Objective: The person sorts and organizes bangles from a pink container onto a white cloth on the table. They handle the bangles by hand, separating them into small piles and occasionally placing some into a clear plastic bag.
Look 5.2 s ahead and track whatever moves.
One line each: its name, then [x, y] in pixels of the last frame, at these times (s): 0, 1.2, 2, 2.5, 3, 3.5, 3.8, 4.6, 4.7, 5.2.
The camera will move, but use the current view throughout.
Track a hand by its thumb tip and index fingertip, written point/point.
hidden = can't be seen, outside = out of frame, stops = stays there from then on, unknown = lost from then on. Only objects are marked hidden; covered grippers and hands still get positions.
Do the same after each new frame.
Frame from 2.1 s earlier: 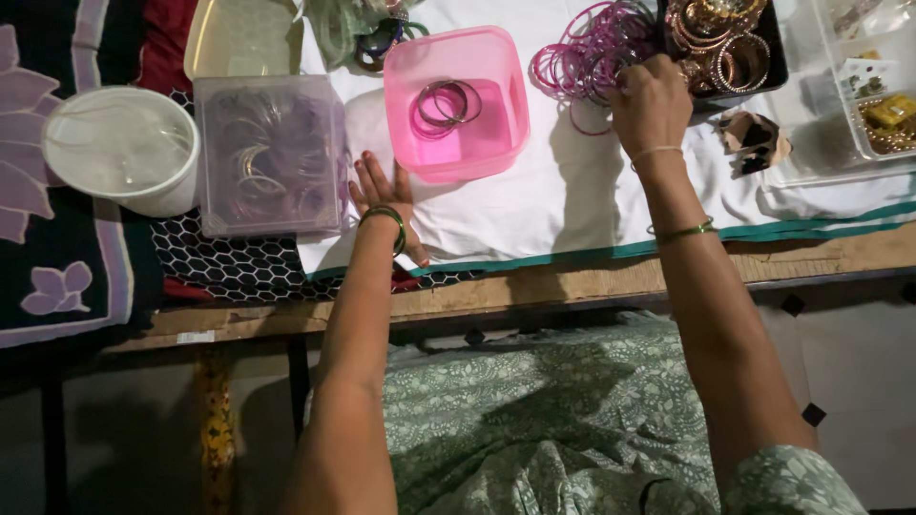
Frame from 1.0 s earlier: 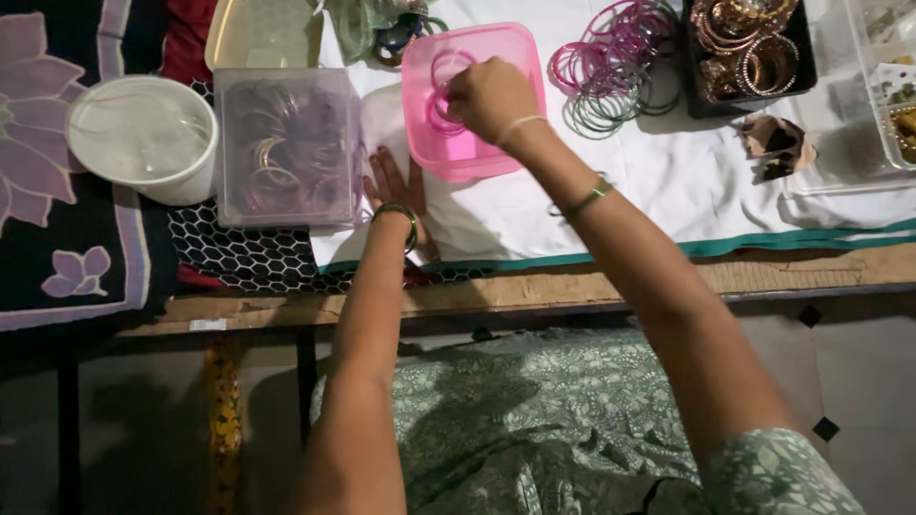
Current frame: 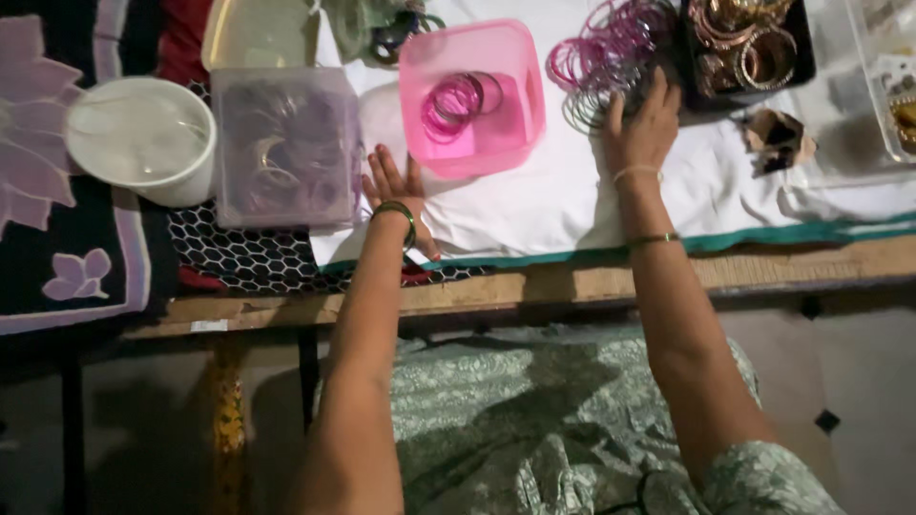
bunch of thin dark gray bangles: [598, 103] [476, 45] [495, 97] stops
bunch of small pink bangles: [574, 63] [574, 63] [574, 63] [566, 57] [565, 64] [442, 118] [440, 132] [448, 143] stops
bunch of gray-green bangles: [655, 85] [655, 85] [655, 85] [655, 85] [655, 85] [655, 85] [655, 85] [656, 75] [657, 33] [644, 21]
right hand: [617, 97]/[656, 67] [462, 76]/[466, 79] [601, 43]/[607, 40] [557, 82]/[587, 59] [557, 84]/[565, 82] [451, 138]/[456, 136] [435, 150]/[446, 145] [635, 90]/[641, 89] [639, 55]/[648, 63] [633, 34]/[649, 18]

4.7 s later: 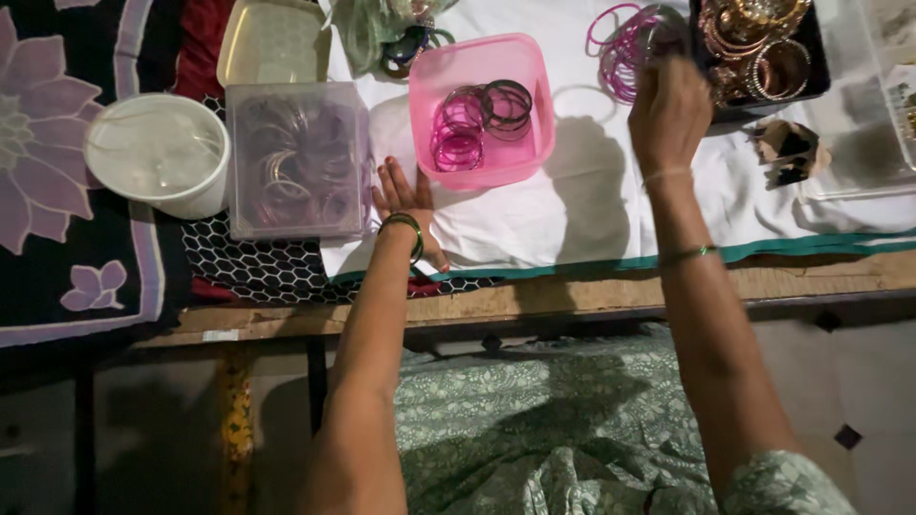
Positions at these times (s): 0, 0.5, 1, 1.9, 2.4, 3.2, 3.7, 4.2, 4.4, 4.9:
bunch of gray-green bangles: [664, 49] [651, 37] [660, 29] [455, 115] stops
bunch of thin purple bangles: [630, 57] [630, 57] [630, 57] [630, 57] [622, 71] [634, 62] [500, 59] [506, 106] stops
few thin magenta bangles: hidden hidden hidden hidden hidden hidden [625, 83] [625, 83] [600, 92] [617, 74]
right hand: [647, 70]/[655, 78] [640, 49]/[656, 34] [656, 38]/[655, 26] [570, 53]/[555, 38] [625, 50]/[622, 48] [626, 62]/[646, 57] [524, 69]/[518, 72] [538, 86]/[533, 74] [608, 78]/[590, 71] [638, 65]/[630, 69]

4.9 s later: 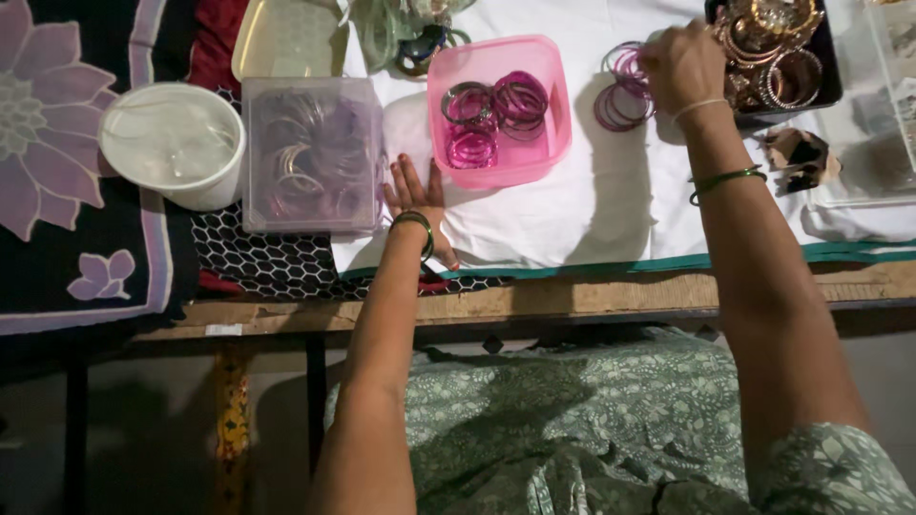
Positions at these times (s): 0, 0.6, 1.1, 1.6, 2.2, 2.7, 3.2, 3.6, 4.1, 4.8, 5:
few thin magenta bangles: [633, 67] [641, 69] [643, 68] [514, 78] [528, 136] [528, 136] [528, 136] hidden hidden hidden hidden
small bunch of pink and purple bangles: [623, 104] [623, 104] [623, 104] [623, 104] [628, 91] [643, 66] [642, 78] [525, 118] [526, 139] [521, 143] [640, 83]
right hand: [653, 59]/[645, 62] [661, 55]/[668, 66] [648, 59]/[653, 68] [504, 114]/[505, 104] [592, 122]/[608, 110] [647, 75]/[644, 77] [634, 91]/[635, 94] [528, 125]/[531, 119] [525, 142]/[539, 145] [519, 131]/[530, 134] [523, 122]/[540, 133]

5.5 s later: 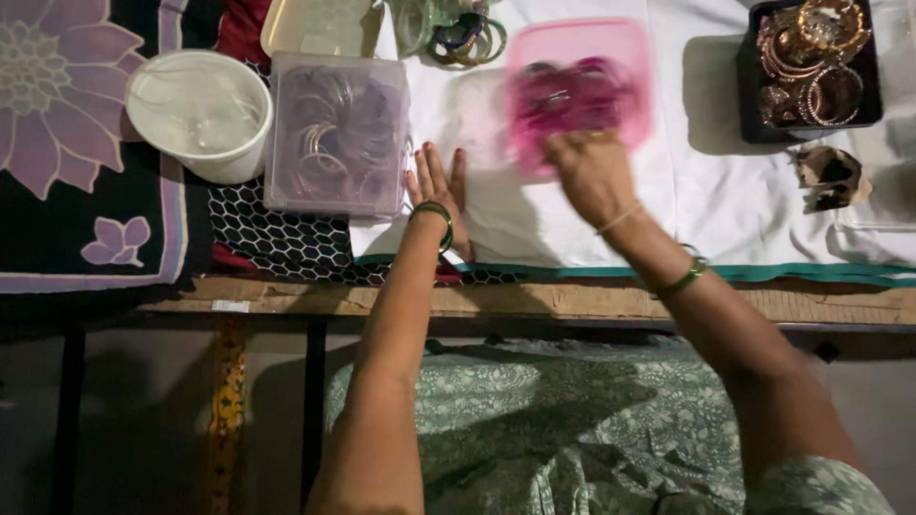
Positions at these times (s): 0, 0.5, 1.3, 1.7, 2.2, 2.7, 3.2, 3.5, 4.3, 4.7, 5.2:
pink plastic container: [580, 96] [658, 63] stops
brown and black rag: [832, 177] [832, 177] [832, 177] [832, 177] [832, 177] [832, 177] [826, 156] [575, 68] [537, 81] [601, 61] [578, 73]
wide patterned silver bangle: hidden hidden [471, 58] [471, 58] [465, 58] outside [491, 20] [551, 25] outside [563, 20] [549, 17]
dark blue bangle: [458, 36] [458, 36] [512, 114] [520, 72] [521, 85] [513, 67] stops
dark green bangle: [484, 42] [484, 42] [507, 123] [518, 106] [522, 116] stops
left hand: [465, 252]/[455, 151] [466, 261]/[457, 155] [472, 265]/[454, 155] [483, 166]/[472, 117] [474, 64]/[472, 64] [480, 18]/[480, 6] [499, 42]/[502, 32] [545, 58]/[543, 45] [530, 33]/[538, 28] [554, 52]/[560, 44] [538, 53]/[544, 41]
right hand: [553, 135]/[554, 148] [488, 107]/[489, 64] [505, 141]/[521, 120] [521, 112]/[525, 90] [515, 126]/[528, 85] [771, 175]/[817, 155] [834, 158]/[824, 151] [609, 71]/[622, 61] [574, 53]/[569, 52] [612, 37]/[620, 33] [570, 57]/[564, 44]

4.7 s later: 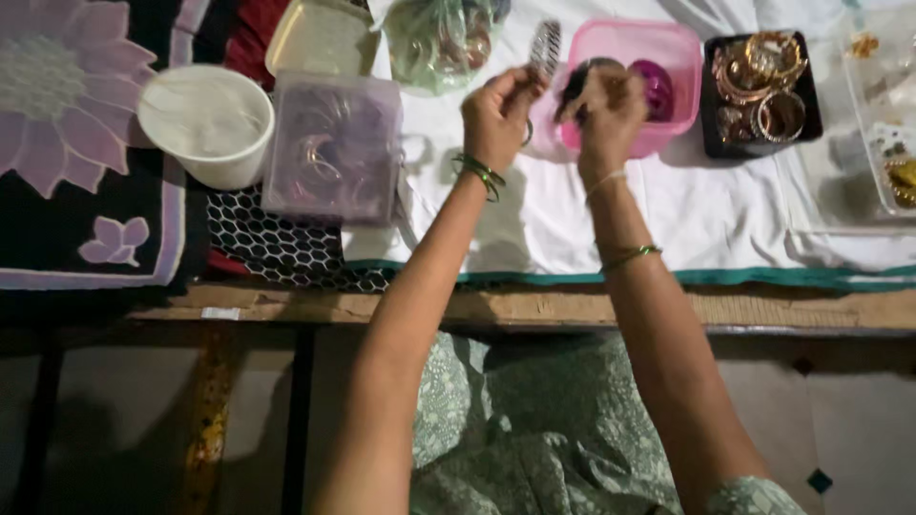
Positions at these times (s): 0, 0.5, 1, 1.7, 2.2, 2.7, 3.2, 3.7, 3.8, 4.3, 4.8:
brown and black rag: [580, 89] [559, 97] [546, 73] [556, 70] [559, 77] [517, 118] [620, 103] [611, 86] [581, 87] [549, 106] [541, 113]
wide patterned silver bangle: [545, 51] [532, 49] [539, 69] [539, 93] [541, 100] [505, 108] [620, 90] [610, 111] stops
dark blue bangle: [499, 97] [499, 97] [499, 97] [499, 97] [499, 97] [499, 97] [499, 97] [486, 105] [490, 109] [492, 104] [490, 114]
green bangle with gold trim: [501, 124] [501, 124] [501, 124] [501, 124] [501, 124] [501, 124] [501, 124] [501, 124] [501, 124] [481, 92] [480, 97]
left hand: [536, 83]/[542, 77] [522, 84]/[528, 73] [516, 81]/[531, 80] [531, 109]/[532, 115] [531, 98]/[534, 85] [493, 99]/[487, 92] [493, 147]/[491, 131] [490, 123]/[495, 113] [489, 123]/[497, 112] [493, 140]/[496, 125] [498, 147]/[496, 132]
right hand: [588, 72]/[595, 68] [551, 88]/[545, 76] [544, 76]/[552, 67] [554, 63]/[552, 59] [558, 80]/[552, 57] [532, 124]/[516, 108] [611, 103]/[608, 96] [593, 89]/[593, 71] [570, 85]/[562, 85] [544, 111]/[549, 91] [533, 119]/[533, 105]

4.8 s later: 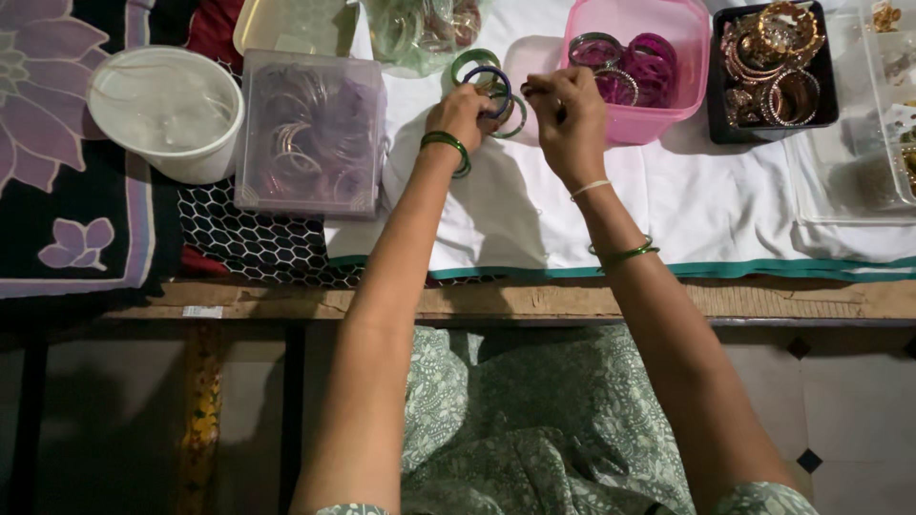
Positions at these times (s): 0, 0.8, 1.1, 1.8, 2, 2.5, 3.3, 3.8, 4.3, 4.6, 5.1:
brown and black rag: [541, 94] [564, 17] [568, 58] [547, 89] [563, 61] [550, 158] [548, 171] [553, 163] [555, 64] [576, 24] [597, 16]
dark blue bangle: [487, 89] [544, 45] [555, 32] [534, 55] [533, 52] [606, 38] [616, 72] [616, 72] [616, 72] hidden hidden
green bangle with gold trim: [475, 70] [475, 70] [475, 70] [475, 70] [475, 70] [475, 70] [477, 74] [487, 54] [539, 71] [559, 45] [532, 27]
left hand: [495, 124]/[493, 108] [540, 74]/[540, 85] [533, 58]/[548, 54] [517, 37]/[532, 60] [509, 55]/[519, 74] [590, 26]/[598, 41] [473, 107]/[482, 86] [493, 72]/[492, 64] [530, 87]/[531, 74] [546, 80]/[548, 63] [521, 43]/[524, 39]
right hand: [533, 96]/[533, 80] [577, 20]/[566, 13] [580, 45]/[571, 36] [544, 93]/[539, 84] [556, 80]/[548, 68] [554, 169]/[543, 166] [549, 171]/[548, 167] [548, 170]/[550, 161] [559, 86]/[556, 67] [582, 5]/[570, 6] [594, 20]/[589, 11]

